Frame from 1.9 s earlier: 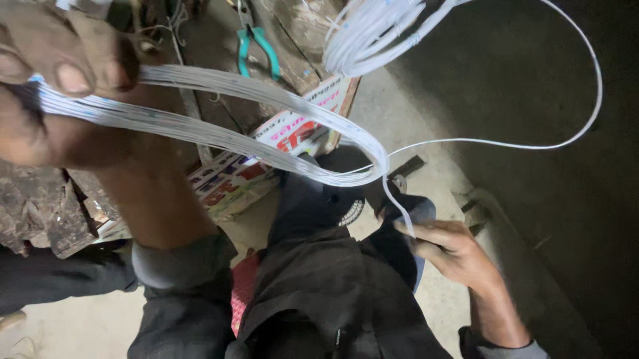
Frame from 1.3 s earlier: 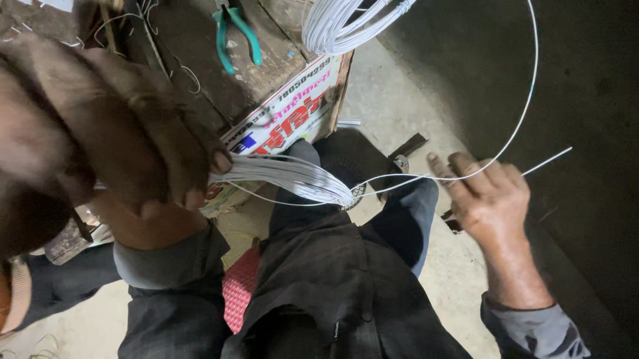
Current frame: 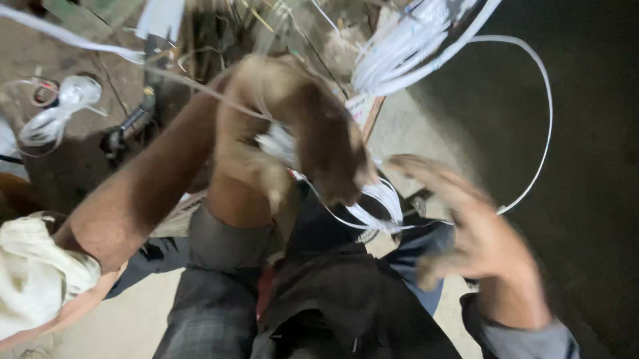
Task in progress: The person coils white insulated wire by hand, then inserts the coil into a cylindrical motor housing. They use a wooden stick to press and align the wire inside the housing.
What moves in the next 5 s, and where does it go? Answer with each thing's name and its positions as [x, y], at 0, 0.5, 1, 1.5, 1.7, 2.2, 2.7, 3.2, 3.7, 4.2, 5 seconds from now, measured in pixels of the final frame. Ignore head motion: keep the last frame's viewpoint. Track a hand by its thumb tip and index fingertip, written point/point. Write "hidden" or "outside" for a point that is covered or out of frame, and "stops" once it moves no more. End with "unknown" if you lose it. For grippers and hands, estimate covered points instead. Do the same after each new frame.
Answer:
white wire coil: [344, 189] [381, 167] [372, 131] [341, 138] [335, 143] [332, 143] [337, 144] [340, 131] [356, 127] [357, 132] [378, 144]
left hand: [276, 193]/[304, 166] [351, 173]/[385, 142] [325, 98]/[340, 79] [344, 143]/[346, 81] [336, 149]/[334, 86] [346, 144]/[354, 91] [347, 132]/[365, 97] [370, 176]/[380, 117] [354, 134]/[344, 85] [325, 80]/[328, 70] [362, 110]/[367, 94]
right hand: [419, 294]/[403, 175] [392, 247]/[356, 176] [370, 185]/[407, 136] [352, 219]/[385, 130] [354, 226]/[389, 134] [354, 214]/[394, 138] [362, 199]/[391, 130] [365, 194]/[404, 126] [373, 190]/[415, 128] [380, 187]/[406, 128] [401, 134]/[400, 125]

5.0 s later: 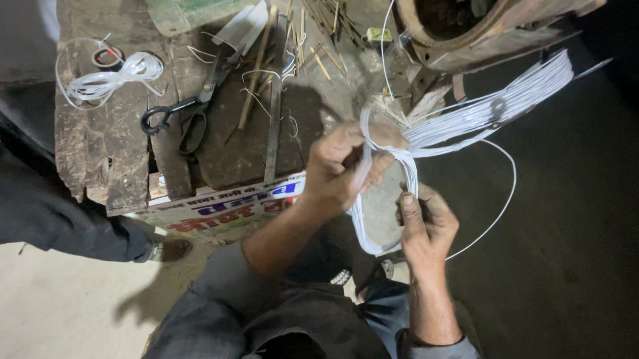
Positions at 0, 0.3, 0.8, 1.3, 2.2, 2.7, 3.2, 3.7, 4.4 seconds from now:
white wire coil: [385, 197] [382, 204] [420, 227] [432, 232] [428, 247] [423, 227] [430, 209] [375, 172] [371, 181]
left hand: [387, 165]/[395, 153] [405, 176]/[415, 171] [425, 234]/[432, 231] [417, 251]/[425, 252] [408, 264]/[417, 251] [413, 246]/[425, 237] [412, 219]/[424, 206] [340, 103]/[370, 111] [310, 123]/[329, 129]
right hand: [403, 195]/[404, 187] [407, 220]/[415, 210] [503, 206]/[487, 194] [470, 220]/[477, 205] [432, 256]/[447, 238] [410, 234]/[428, 209] [431, 213]/[439, 199] [349, 238]/[419, 180] [374, 236]/[423, 195]

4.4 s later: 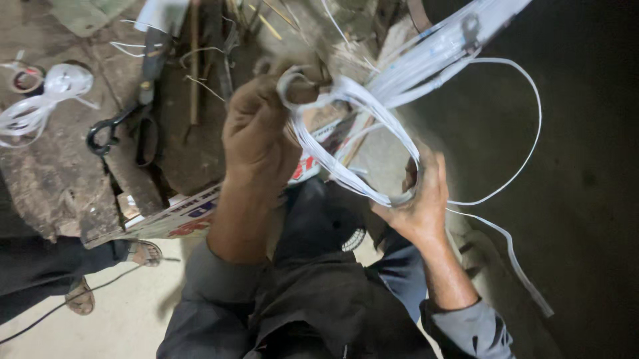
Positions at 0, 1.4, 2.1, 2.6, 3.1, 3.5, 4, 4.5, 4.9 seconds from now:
white wire coil: [356, 143] [384, 178] [399, 179] [397, 184] [383, 179] [377, 178] [380, 186] [372, 191] [371, 181]
short white tie wire: [253, 107] [253, 107] [253, 107] [260, 100] [266, 94] [290, 120] [340, 143] [348, 138] [344, 132]
left hand: [268, 100]/[291, 101] [381, 161]/[385, 141] [403, 148]/[395, 130] [313, 128]/[307, 113] [280, 107]/[275, 101] [313, 117]/[306, 113] [353, 148]/[356, 143] [365, 144]/[349, 137] [361, 140]/[358, 141]
right hand: [375, 196]/[417, 143] [401, 146]/[406, 130] [421, 162]/[414, 139] [406, 150]/[404, 139] [394, 148]/[393, 135] [391, 148]/[391, 136] [395, 153]/[394, 139] [386, 162]/[389, 144] [383, 151]/[384, 140]

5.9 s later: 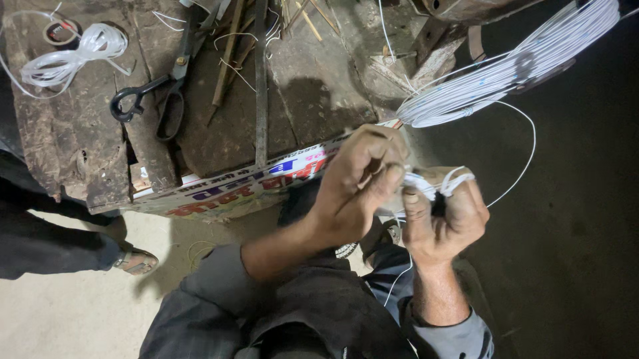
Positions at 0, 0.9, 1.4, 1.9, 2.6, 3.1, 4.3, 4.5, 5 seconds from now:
white wire coil: [411, 189] [396, 205] [396, 211] [384, 192] [345, 167] [371, 167] [336, 172] [339, 163] [294, 124]
left hand: [399, 173]/[395, 172] [406, 206]/[410, 180] [397, 201]/[403, 174] [392, 172]/[393, 134] [360, 135]/[351, 102] [346, 125]/[359, 117] [321, 171]/[320, 130] [317, 150]/[318, 121] [155, 52]/[205, 56]
right hand: [409, 181]/[421, 175] [425, 188]/[425, 190] [416, 185]/[419, 189] [412, 174]/[411, 166] [388, 175]/[393, 167] [365, 198]/[374, 175] [367, 201]/[399, 161] [365, 216]/[411, 162] [408, 245]/[492, 233]

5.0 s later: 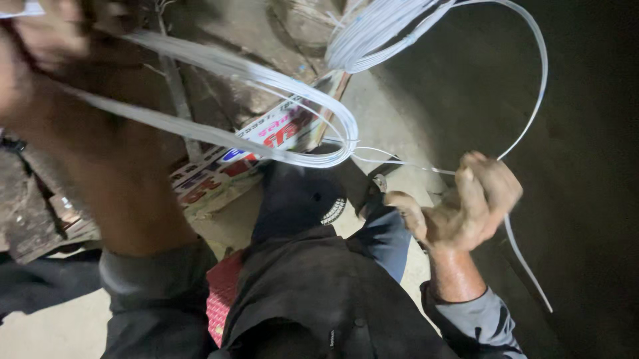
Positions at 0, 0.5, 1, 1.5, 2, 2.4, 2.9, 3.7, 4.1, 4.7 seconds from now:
white wire coil: [220, 105] [225, 102] [272, 121] [374, 139] [421, 130] [444, 118] [442, 78] [429, 66] [419, 62] [421, 70]
left hand: outside/[74, 50] outside/[51, 24] outside/[153, 14] outside outside outside [376, 14]/outside outside outside outside
right hand: [384, 198]/[462, 167] [412, 192]/[427, 190] [514, 185]/[507, 179] [381, 134]/[400, 111] [458, 102]/[456, 91] [483, 60]/[473, 38] [487, 8]/outside outside outside outside

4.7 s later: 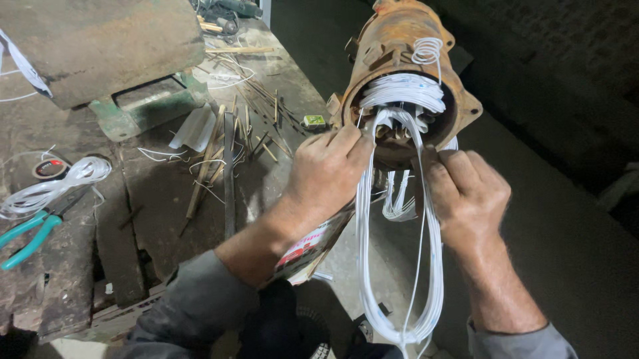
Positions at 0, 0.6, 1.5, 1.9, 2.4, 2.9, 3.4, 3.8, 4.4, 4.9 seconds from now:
white wire coil: [400, 224] [402, 206] [397, 197] [396, 208] [400, 201] [397, 208] [399, 188] [394, 182] [390, 172] [388, 164]
left hand: [362, 152]/[365, 141] [366, 142]/[365, 138] [372, 139]/[362, 137] [370, 143]/[361, 134] [363, 142]/[360, 138] [367, 147]/[362, 145] [357, 135]/[358, 129] [361, 143]/[354, 137] [370, 144]/[355, 140] [367, 141]/[360, 132]
right hand: [428, 160]/[429, 154] [429, 151]/[435, 141] [422, 151]/[434, 147] [424, 155]/[430, 144] [432, 143]/[433, 142] [425, 172]/[429, 154] [426, 149]/[428, 142] [414, 157]/[423, 141] [420, 158]/[419, 141] [417, 158]/[420, 145]

